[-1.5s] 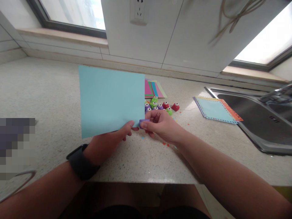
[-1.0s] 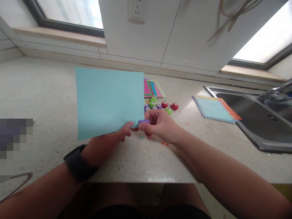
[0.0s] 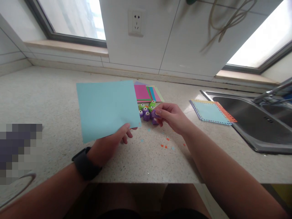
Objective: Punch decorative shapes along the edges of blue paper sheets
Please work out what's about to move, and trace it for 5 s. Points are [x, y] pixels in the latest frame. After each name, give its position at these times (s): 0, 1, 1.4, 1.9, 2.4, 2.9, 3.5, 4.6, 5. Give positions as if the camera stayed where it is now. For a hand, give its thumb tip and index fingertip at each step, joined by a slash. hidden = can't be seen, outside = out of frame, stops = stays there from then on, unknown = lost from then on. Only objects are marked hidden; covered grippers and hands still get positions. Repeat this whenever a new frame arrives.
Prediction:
light blue paper sheet: [109, 109] [130, 103] [126, 101] [123, 99] [123, 99] [122, 99] [121, 100] [116, 109] [114, 109]
purple craft punch: [155, 114] [179, 124] [175, 120] [172, 119] [170, 125] [161, 129] [164, 131] stops
purple craft punch: [155, 121] [155, 121] [155, 121] [155, 121] [155, 121] [155, 121] [156, 120] [179, 105] [180, 106]
left hand: [129, 124]/[129, 138] [130, 123]/[129, 132] [129, 122]/[128, 130] [129, 122]/[127, 131] [130, 122]/[128, 132] [130, 122]/[128, 133] [131, 123]/[128, 135] [132, 127]/[128, 138] [132, 128]/[128, 139]
right hand: [154, 111]/[156, 115] [178, 124]/[179, 125] [175, 122]/[174, 121] [174, 121]/[173, 119] [172, 125]/[169, 122] [162, 128]/[162, 129] [156, 121]/[157, 120] [176, 115]/[185, 100] [177, 117]/[186, 101]

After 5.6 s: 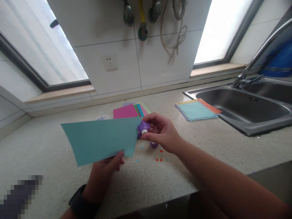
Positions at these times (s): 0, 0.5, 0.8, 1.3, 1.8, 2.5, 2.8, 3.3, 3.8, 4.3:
light blue paper sheet: [103, 140] [108, 134] [109, 133] [111, 132] [108, 136] [109, 141] stops
purple craft punch: [143, 128] [138, 132] [133, 136] [130, 140] [129, 144] [126, 150] stops
right hand: [141, 140]/[144, 123] [136, 138]/[138, 129] [132, 137]/[134, 138] [130, 139]/[134, 141] [127, 145]/[133, 147] [124, 149]/[132, 152] stops

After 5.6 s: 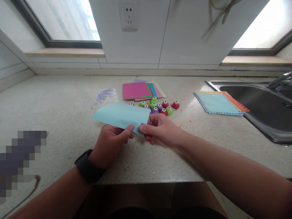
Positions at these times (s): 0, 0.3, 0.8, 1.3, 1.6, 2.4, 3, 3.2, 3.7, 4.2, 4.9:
light blue paper sheet: [122, 116] [121, 116] [120, 112] [123, 111] [130, 110] [128, 110] [123, 108] [121, 108] [119, 108] [119, 110] [118, 113]
purple craft punch: [142, 128] [141, 127] [148, 122] [144, 133] stops
green craft punch: [169, 111] [169, 111] [169, 111] [169, 111] [169, 111] [169, 111] [169, 111] [169, 111] [169, 111] [169, 111] [177, 91]
red craft punch: [176, 105] [176, 105] [176, 105] [176, 105] [176, 105] [176, 105] [176, 105] [177, 104] [180, 99] [178, 105] [178, 105]
left hand: [134, 126]/[132, 137] [132, 126]/[130, 138] [126, 120]/[126, 128] [126, 122]/[125, 130] [126, 126]/[127, 135] [136, 130]/[136, 137] [134, 125]/[133, 143] [134, 125]/[131, 143] [134, 126]/[131, 142] [134, 125]/[132, 141] [136, 127]/[131, 143]
right hand: [137, 128]/[147, 130] [139, 126]/[146, 128] [145, 119]/[152, 127] [143, 134]/[143, 137] [149, 114]/[149, 116] [150, 115]/[151, 111] [182, 93]/[182, 92] [175, 103]/[178, 104] [176, 99]/[180, 102] [175, 100]/[176, 99] [179, 91]/[178, 90]

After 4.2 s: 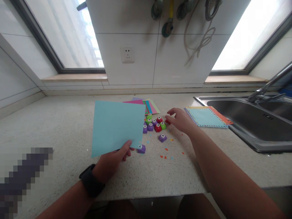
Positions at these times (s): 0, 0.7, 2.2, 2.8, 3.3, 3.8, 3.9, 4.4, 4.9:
green craft punch: [163, 126] [164, 110] [158, 123] [145, 135] [141, 139] [140, 140] stops
right hand: [167, 116]/[168, 115] [166, 111]/[166, 109] [157, 131]/[157, 119] [144, 139]/[146, 138] [140, 140]/[143, 142] [139, 141]/[143, 144] stops

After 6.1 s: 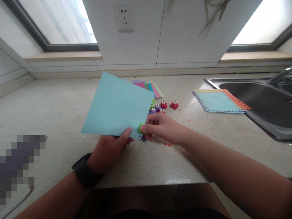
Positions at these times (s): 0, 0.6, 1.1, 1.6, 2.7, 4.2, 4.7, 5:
light blue paper sheet: [119, 106] [119, 108] [116, 107] [121, 107] [131, 109] [120, 110] [109, 115] [102, 120]
green craft punch: [141, 128] [143, 130] [148, 123] [159, 108] [163, 121] stops
red craft punch: [174, 105] [174, 105] [174, 105] hidden hidden [176, 104] [184, 83] [204, 88]
left hand: [132, 129]/[130, 142] [132, 131]/[131, 141] [129, 128]/[129, 139] [128, 129]/[123, 144] [129, 128]/[127, 144] [131, 128]/[127, 142] [128, 128]/[123, 145] [125, 129]/[122, 146]
right hand: [139, 129]/[143, 133] [138, 132]/[144, 133] [146, 122]/[152, 124] [156, 108]/[160, 112] [163, 115]/[164, 118] [174, 103]/[177, 104] [176, 95]/[178, 86] [176, 116]/[189, 90]

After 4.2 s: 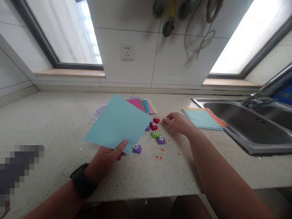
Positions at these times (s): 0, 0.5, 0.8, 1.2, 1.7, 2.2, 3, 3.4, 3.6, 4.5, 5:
light blue paper sheet: [119, 124] [109, 128] [102, 133] [96, 135] [98, 135] [105, 132] [114, 123] [115, 121] stops
red craft punch: [166, 120] [163, 111] [168, 118] [168, 124] [164, 124] [155, 125] [143, 130] [138, 135] [137, 137] [134, 141] [133, 141]
left hand: [127, 141]/[122, 154] [124, 141]/[119, 157] [122, 141]/[117, 158] [121, 142]/[118, 158] [121, 142]/[117, 158] [124, 142]/[117, 158] [123, 140]/[118, 155] [124, 140]/[118, 154] [124, 140]/[120, 152] [126, 141]/[125, 144] [126, 141]/[125, 147]
right hand: [165, 119]/[167, 120] [162, 116]/[164, 108] [161, 132]/[169, 115] [158, 140]/[167, 120] [154, 140]/[161, 122] [150, 139]/[153, 121] [142, 132]/[142, 133] [137, 136]/[137, 138] [135, 138]/[136, 142] [131, 142]/[132, 146] [131, 142]/[133, 147]

